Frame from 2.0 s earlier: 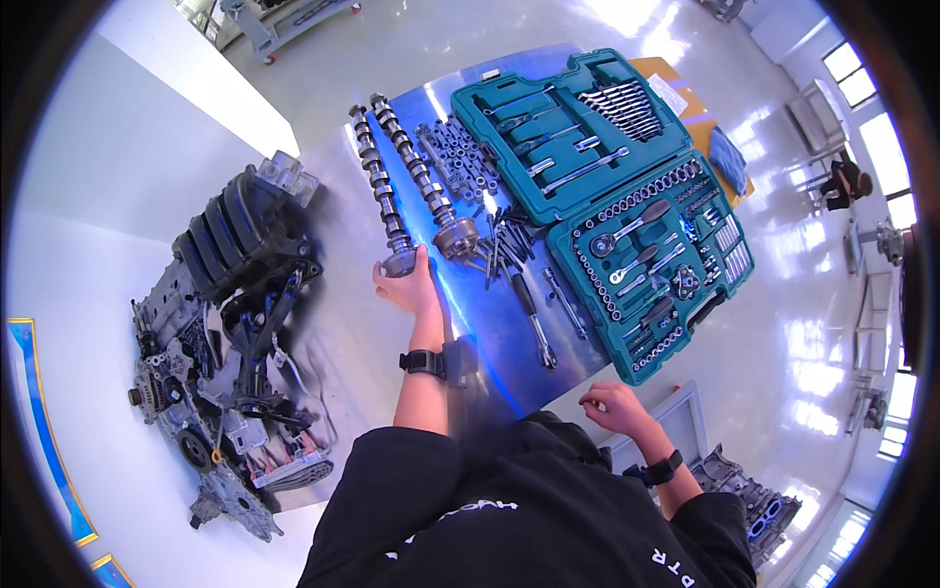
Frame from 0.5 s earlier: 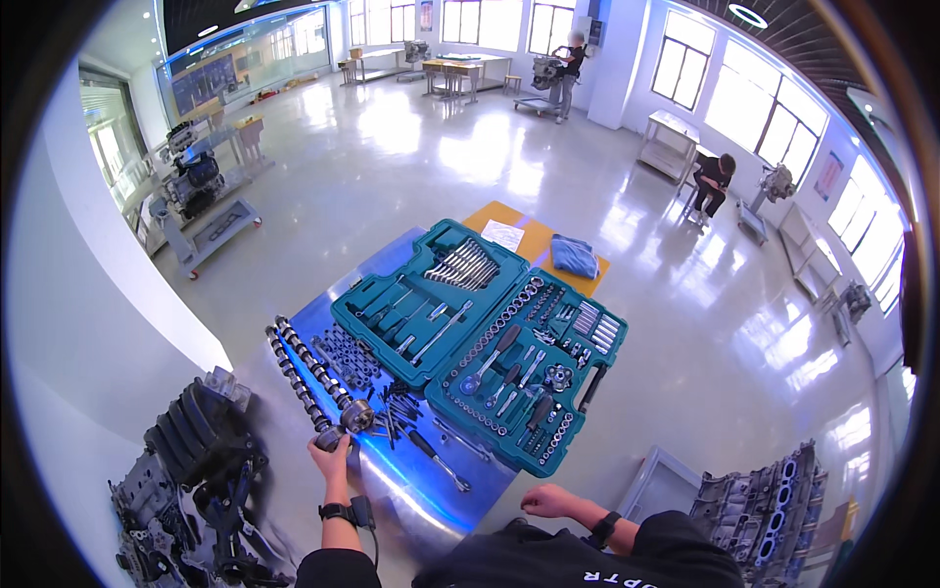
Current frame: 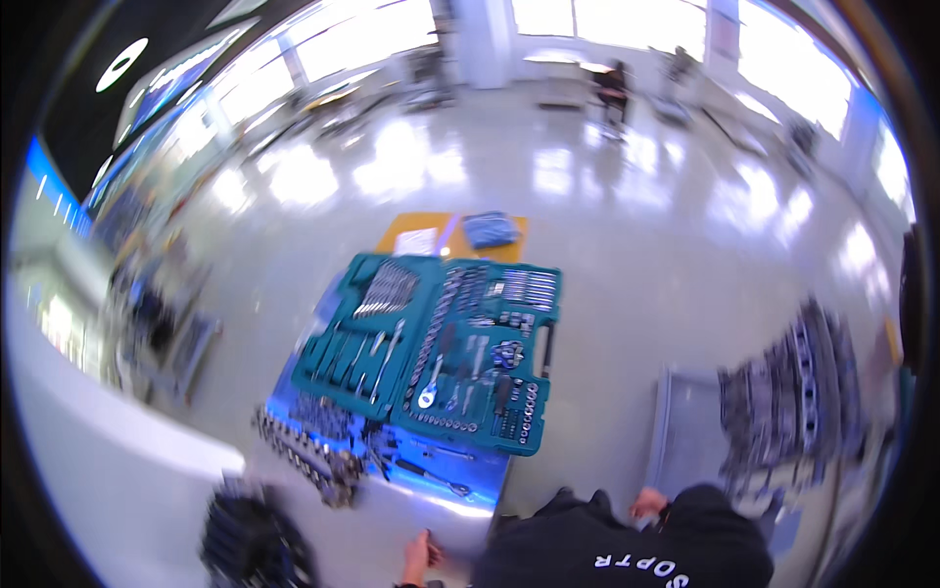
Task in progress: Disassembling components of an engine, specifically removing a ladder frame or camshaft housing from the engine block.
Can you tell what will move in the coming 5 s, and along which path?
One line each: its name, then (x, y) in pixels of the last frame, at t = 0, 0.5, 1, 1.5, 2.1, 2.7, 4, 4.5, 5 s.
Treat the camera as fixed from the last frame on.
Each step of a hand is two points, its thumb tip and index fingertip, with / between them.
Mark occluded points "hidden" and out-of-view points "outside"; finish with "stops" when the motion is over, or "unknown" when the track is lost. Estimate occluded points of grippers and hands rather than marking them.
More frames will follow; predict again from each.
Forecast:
ratchet wrench with black handle: (433, 476) (427, 475) (420, 475) (422, 486) (401, 498) (393, 500) (376, 428) (390, 404) (395, 397)
chrome socket extension bar: (444, 450) hidden hidden hidden (432, 444) (425, 444) (441, 455) (441, 433) (447, 431)
left hand: (419, 522)/(428, 542) (455, 505)/(455, 519) (423, 479)/(422, 485) (431, 479)/(430, 489) (396, 500)/(403, 495) (404, 495)/(409, 494) (387, 437)/(393, 436) (403, 416)/(408, 417) (408, 412)/(410, 408)
right hand: (621, 515)/(623, 519) (628, 482)/(628, 483) (637, 538)/(633, 544) (627, 434)/(625, 439) (447, 458)/(450, 457) (444, 440)/(450, 444) (451, 448)/(468, 446) (456, 437)/(476, 427) (459, 432)/(480, 431)

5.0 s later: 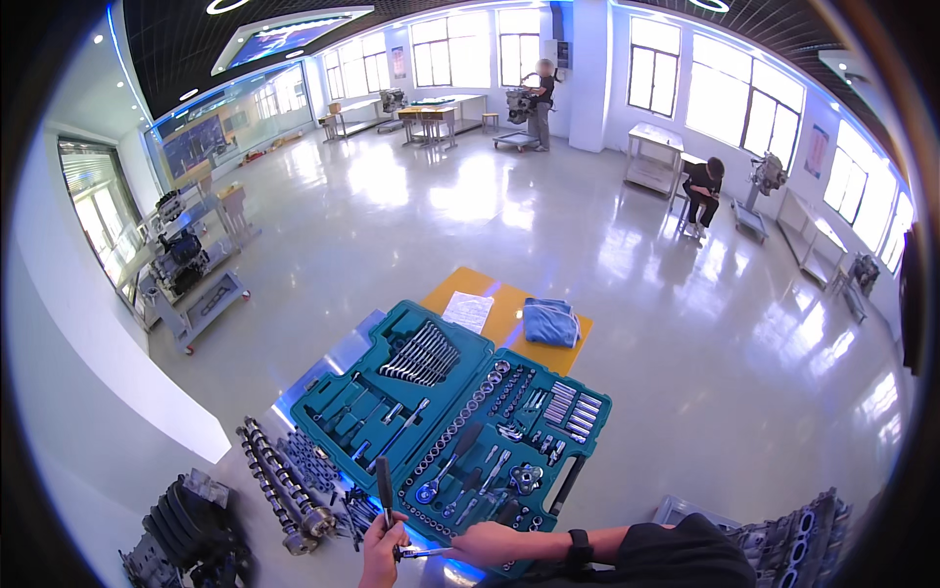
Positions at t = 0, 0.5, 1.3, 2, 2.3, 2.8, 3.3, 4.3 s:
ratchet wrench with black handle: (388, 507) (396, 500) (399, 499) (393, 467) (401, 466) (402, 468) (407, 469) (395, 441)
chrome socket extension bar: (433, 553) (439, 552) (442, 548) (439, 525) (445, 527) (446, 527) (449, 533) (453, 487)
left hand: (399, 518)/(402, 514) (397, 519)/(408, 503) (387, 530)/(414, 528) (382, 509)/(405, 503) (389, 507)/(411, 502) (386, 500)/(410, 504) (393, 505)/(412, 515) (416, 446)/(421, 461)
right hand: (446, 550)/(468, 548) (451, 547)/(465, 551) (455, 546)/(455, 551) (446, 526)/(443, 532) (451, 526)/(454, 533) (452, 528)/(451, 536) (454, 533)/(461, 545) (469, 488)/(495, 495)

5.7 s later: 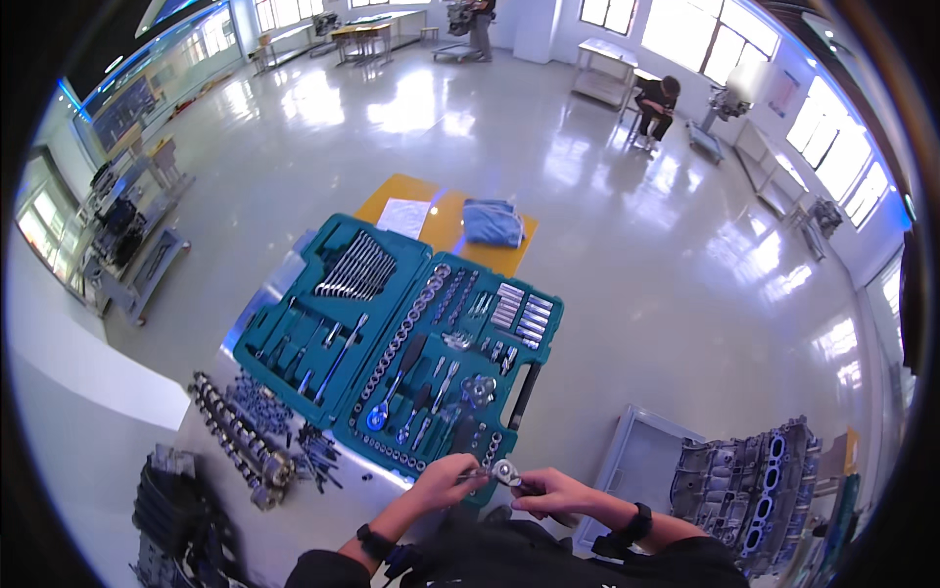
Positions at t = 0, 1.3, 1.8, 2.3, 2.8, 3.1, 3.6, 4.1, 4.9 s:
ratchet wrench with black handle: (529, 490) (605, 480) (603, 457) (582, 446) (585, 480) (627, 529) outside outside outside
chrome socket extension bar: (480, 473) (567, 478) (555, 453) (547, 442) (539, 468) (587, 512) (618, 583) outside outside
left hand: (483, 476)/(474, 469) (561, 472)/(539, 476) (537, 446)/(519, 448) (536, 439)/(519, 438) (527, 461)/(510, 459) (575, 505)/(563, 498) (614, 572)/(607, 567) outside outside
right hand: (511, 501)/(516, 498) (576, 482)/(580, 478) (573, 458)/(577, 455) (551, 446)/(558, 443) (568, 480)/(574, 478) (611, 530)/(615, 525) outside outside outside

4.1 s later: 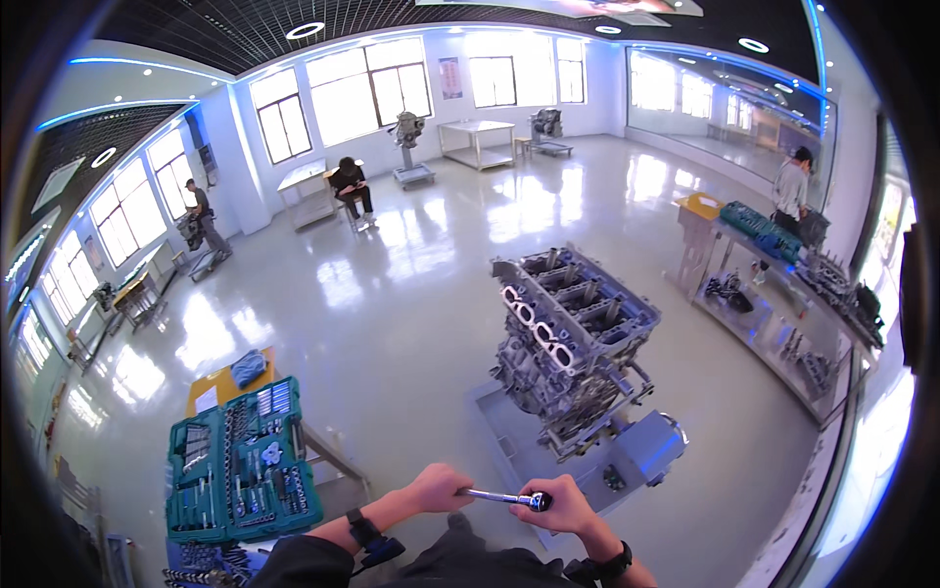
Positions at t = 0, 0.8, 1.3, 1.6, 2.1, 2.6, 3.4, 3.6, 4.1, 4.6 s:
ratchet wrench with black handle: (542, 501) (573, 466) (550, 444) (544, 449) (616, 358) (675, 283) (669, 284) (656, 275) (666, 262) (698, 274)
chrome socket extension bar: (493, 497) (537, 470) (530, 453) (517, 452) (579, 371) (653, 300) (639, 296) (629, 287) (644, 276) (666, 286)
left hand: (471, 491)/(462, 489) (529, 475)/(519, 477) (529, 458)/(520, 461) (524, 455)/(512, 457) (563, 404)/(567, 375) (595, 358)/(605, 343) (553, 340)/(559, 332) (564, 350)/(573, 341) (577, 375)/(595, 348) (573, 376)/(589, 352)
right hand: (513, 506)/(521, 498) (579, 434)/(580, 434) (545, 412)/(546, 390) (525, 454)/(529, 435) (597, 365)/(596, 361) (668, 290)/(668, 288) (658, 285)/(656, 289) (646, 279)/(645, 283) (656, 266)/(657, 267) (681, 278)/(678, 280)

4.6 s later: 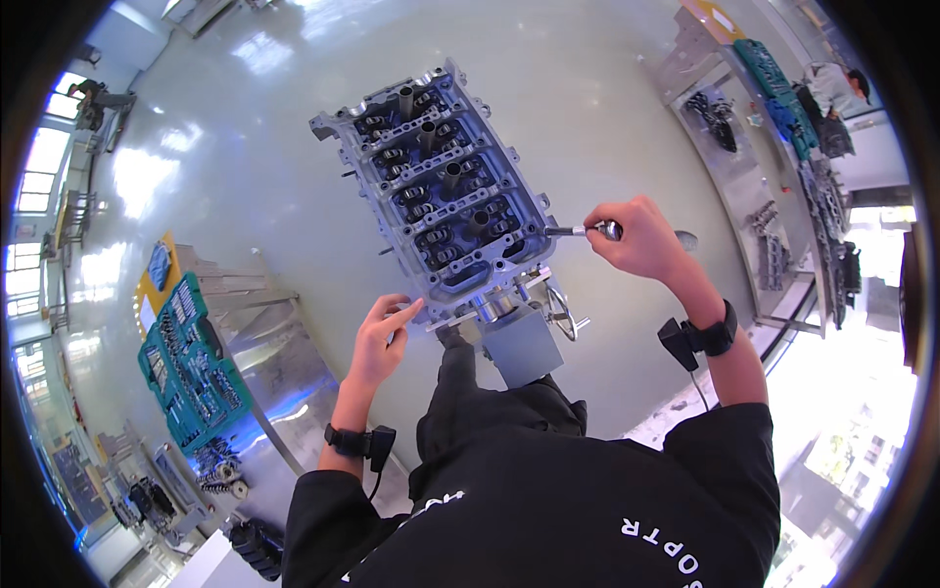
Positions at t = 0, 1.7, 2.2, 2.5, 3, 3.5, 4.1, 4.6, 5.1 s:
ratchet wrench with black handle: (632, 234) (603, 236) (608, 226) (618, 234) (618, 248) (608, 240) (594, 231) (597, 225) (586, 208)
chrome socket extension bar: (566, 231) (547, 279) (550, 264) (557, 267) (554, 266) (549, 262) (541, 271) (554, 271) (549, 264)
left hand: (401, 323)/(422, 297) (473, 315)/(459, 286) (478, 303)/(470, 287) (485, 302)/(475, 292) (487, 300)/(479, 285) (483, 298)/(470, 288) (479, 299)/(469, 295) (473, 292)/(461, 294) (471, 288)/(461, 293)
right hand: (598, 228)/(594, 223) (560, 269)/(527, 248) (555, 258)/(535, 242) (560, 255)/(539, 238) (563, 255)/(545, 231) (556, 255)/(537, 234) (554, 262)/(524, 241) (553, 263)/(519, 246) (553, 255)/(521, 245)

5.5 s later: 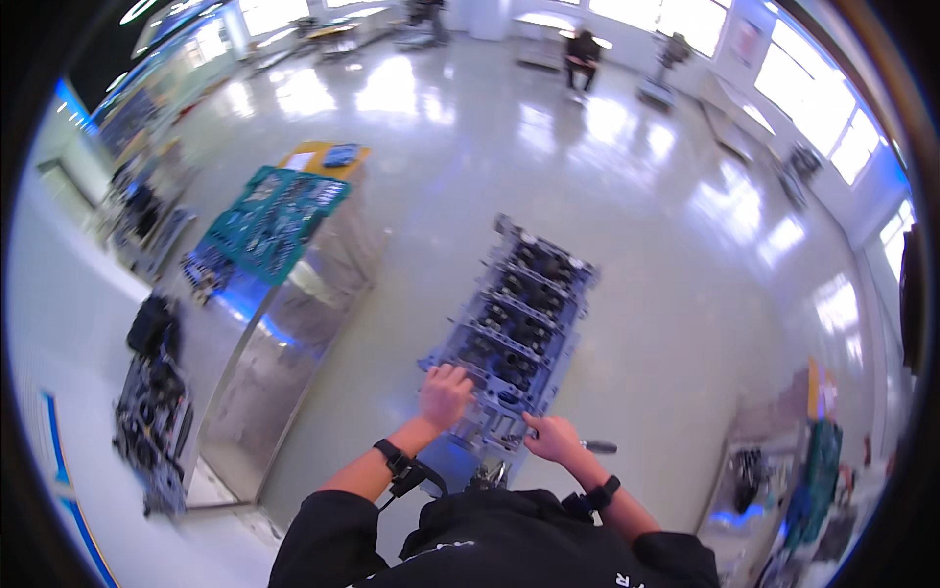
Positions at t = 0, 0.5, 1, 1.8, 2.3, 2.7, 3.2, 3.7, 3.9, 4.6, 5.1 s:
ratchet wrench with black handle: (577, 442) (584, 447) (576, 436) (566, 417) (607, 411) (689, 324) (625, 264) (621, 265) (656, 264) (626, 298) hidden
chrome socket extension bar: (519, 435) (525, 432) (517, 436) (509, 443) (548, 421) (633, 327) (612, 276) (609, 275) (608, 274) (576, 337) (551, 405)
left hand: (479, 404)/(474, 396) (481, 398)/(475, 391) (476, 395)/(469, 387) (472, 397)/(464, 391) (479, 389)/(471, 382) (477, 389)/(469, 379) (471, 401)/(464, 392) (469, 408)/(462, 400) (469, 408)/(462, 398) (563, 368)/(548, 354) (545, 415)/(526, 417)
right hand: (535, 440)/(531, 416) (534, 440)/(533, 422) (529, 432)/(530, 423) (526, 444)/(530, 435) (555, 434)/(553, 420) (645, 323)/(644, 318) (621, 264)/(619, 263) (618, 268)/(614, 269) (619, 267)/(616, 269) (605, 312)/(595, 309) (576, 394)/(560, 395)

